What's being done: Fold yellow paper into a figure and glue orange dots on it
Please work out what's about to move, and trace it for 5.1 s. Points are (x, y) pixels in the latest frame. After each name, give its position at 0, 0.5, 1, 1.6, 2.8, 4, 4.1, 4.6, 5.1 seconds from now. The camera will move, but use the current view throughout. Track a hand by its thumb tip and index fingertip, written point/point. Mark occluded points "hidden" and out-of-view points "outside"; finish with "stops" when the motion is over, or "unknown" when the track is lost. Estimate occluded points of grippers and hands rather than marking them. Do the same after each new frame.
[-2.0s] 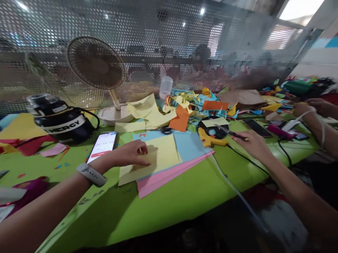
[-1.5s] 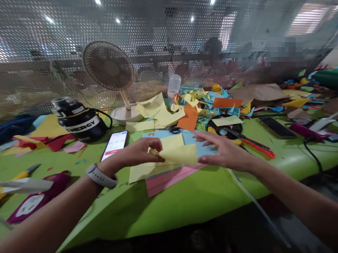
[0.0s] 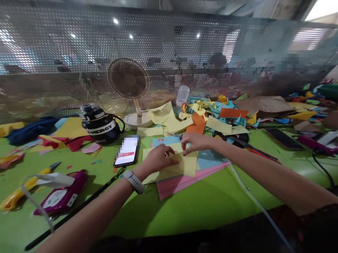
yellow paper triangle: (180, 159) (176, 156) (178, 160) (168, 161) (172, 161) (179, 159) (180, 159) (182, 159) (175, 160)
left hand: (177, 161)/(173, 155) (170, 161)/(170, 162) (169, 170)/(170, 169) (157, 167)/(154, 170) (186, 191)/(177, 159) (187, 191)/(180, 161) stops
right hand: (184, 154)/(185, 151) (187, 152)/(183, 154) (191, 161)/(188, 158) (178, 163)/(180, 165) (179, 162)/(182, 164) (190, 161)/(194, 162) (190, 161)/(194, 162) (199, 155)/(205, 157) (180, 183)/(177, 159)

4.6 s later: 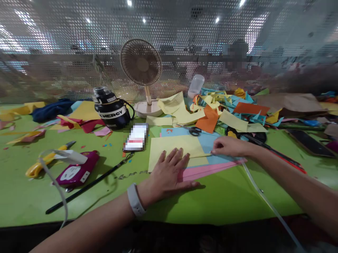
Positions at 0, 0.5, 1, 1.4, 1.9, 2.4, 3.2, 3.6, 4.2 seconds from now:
yellow paper triangle: (190, 153) (183, 152) (184, 154) (181, 154) (178, 153) (181, 152) (179, 153) (177, 153) (176, 154)
left hand: (196, 187)/(189, 155) (197, 185)/(189, 154) (181, 190)/(172, 157) (177, 192)/(167, 158) (176, 193)/(166, 157) (175, 180)/(168, 157) (175, 158)/(172, 161) (168, 158)/(164, 162) (160, 160)/(155, 163)
right hand: (209, 150)/(215, 153) (187, 176)/(185, 151) (198, 175)/(199, 150) (190, 159)/(194, 148) (187, 162)/(202, 161) (200, 151)/(206, 152) (186, 157)/(189, 156) stops

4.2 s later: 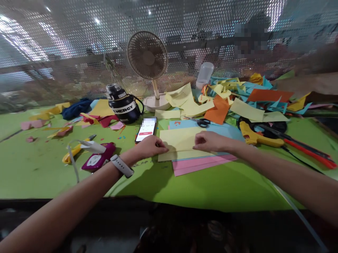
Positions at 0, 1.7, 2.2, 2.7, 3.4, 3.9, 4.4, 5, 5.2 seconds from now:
yellow paper triangle: (184, 145) (186, 145) (188, 145) (188, 146) (188, 146) (188, 145) (189, 143) (192, 144) (195, 144)
right hand: (194, 148)/(198, 148) (194, 149)/(198, 148) (207, 148)/(212, 147) (211, 147)/(216, 146) (200, 148)/(199, 152) (196, 146)/(196, 148) (196, 146)/(196, 148) (197, 146)/(200, 148) (203, 147)/(206, 148)

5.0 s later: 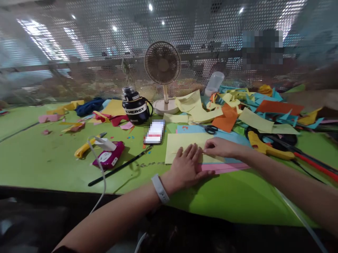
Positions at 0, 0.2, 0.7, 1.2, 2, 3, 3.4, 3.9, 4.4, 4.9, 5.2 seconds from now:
yellow paper triangle: (199, 149) (202, 149) (203, 148) (202, 149) (203, 148) (199, 149) (197, 149) (204, 151) (200, 150) (195, 150) (191, 149)
left hand: (213, 174)/(201, 148) (212, 174)/(202, 150) (211, 175)/(202, 150) (210, 175)/(202, 150) (212, 176)/(204, 151) (217, 180)/(204, 152) (216, 180)/(203, 150) (215, 178)/(203, 149) (217, 181)/(203, 150) (199, 180)/(188, 148) (175, 170)/(171, 152)
right hand: (204, 152)/(207, 154) (210, 153)/(213, 155) (217, 150)/(211, 145) (204, 165)/(203, 151) (210, 162)/(205, 148) (204, 154)/(209, 159) (204, 157)/(209, 160) (210, 161)/(223, 160) (207, 156)/(216, 158) (200, 158)/(213, 159) (201, 158)/(213, 159)

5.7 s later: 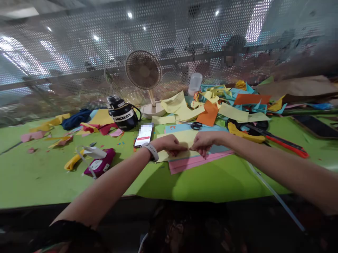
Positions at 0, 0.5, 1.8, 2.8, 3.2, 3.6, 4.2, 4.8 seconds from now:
yellow paper triangle: (185, 144) (182, 146) (184, 139) (180, 135) (186, 137) (186, 135) stops
left hand: (190, 152)/(179, 154) (179, 153)/(168, 157) (181, 131)/(178, 136) (183, 132)/(184, 138) (190, 140)/(194, 141) (185, 135)/(189, 135) (182, 132)/(184, 132) (182, 133)/(184, 134)
right hand: (190, 151)/(198, 153) (188, 152)/(198, 153) (198, 141)/(182, 133) (185, 146)/(183, 144) (187, 144)/(189, 141) (188, 138)/(192, 130) (188, 134)/(189, 134) (189, 134)/(190, 134)

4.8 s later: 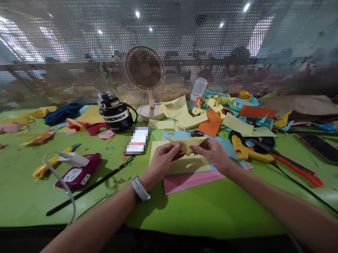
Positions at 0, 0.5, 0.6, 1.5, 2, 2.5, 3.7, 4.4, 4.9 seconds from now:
yellow paper triangle: (187, 145) (187, 145) (187, 146) (187, 144) (187, 144) (179, 146) stops
left hand: (183, 145)/(184, 146) (184, 146)/(185, 146) (184, 146)/(185, 146) (183, 145)/(183, 146) (181, 144)/(180, 146) (189, 154)/(188, 150) stops
right hand: (191, 147)/(191, 146) (192, 148)/(192, 146) (192, 147)/(193, 146) (197, 138)/(197, 141) (198, 138)/(195, 141) (194, 142)/(195, 148) (191, 147)/(192, 151) (192, 146)/(195, 150) (192, 146)/(197, 151)

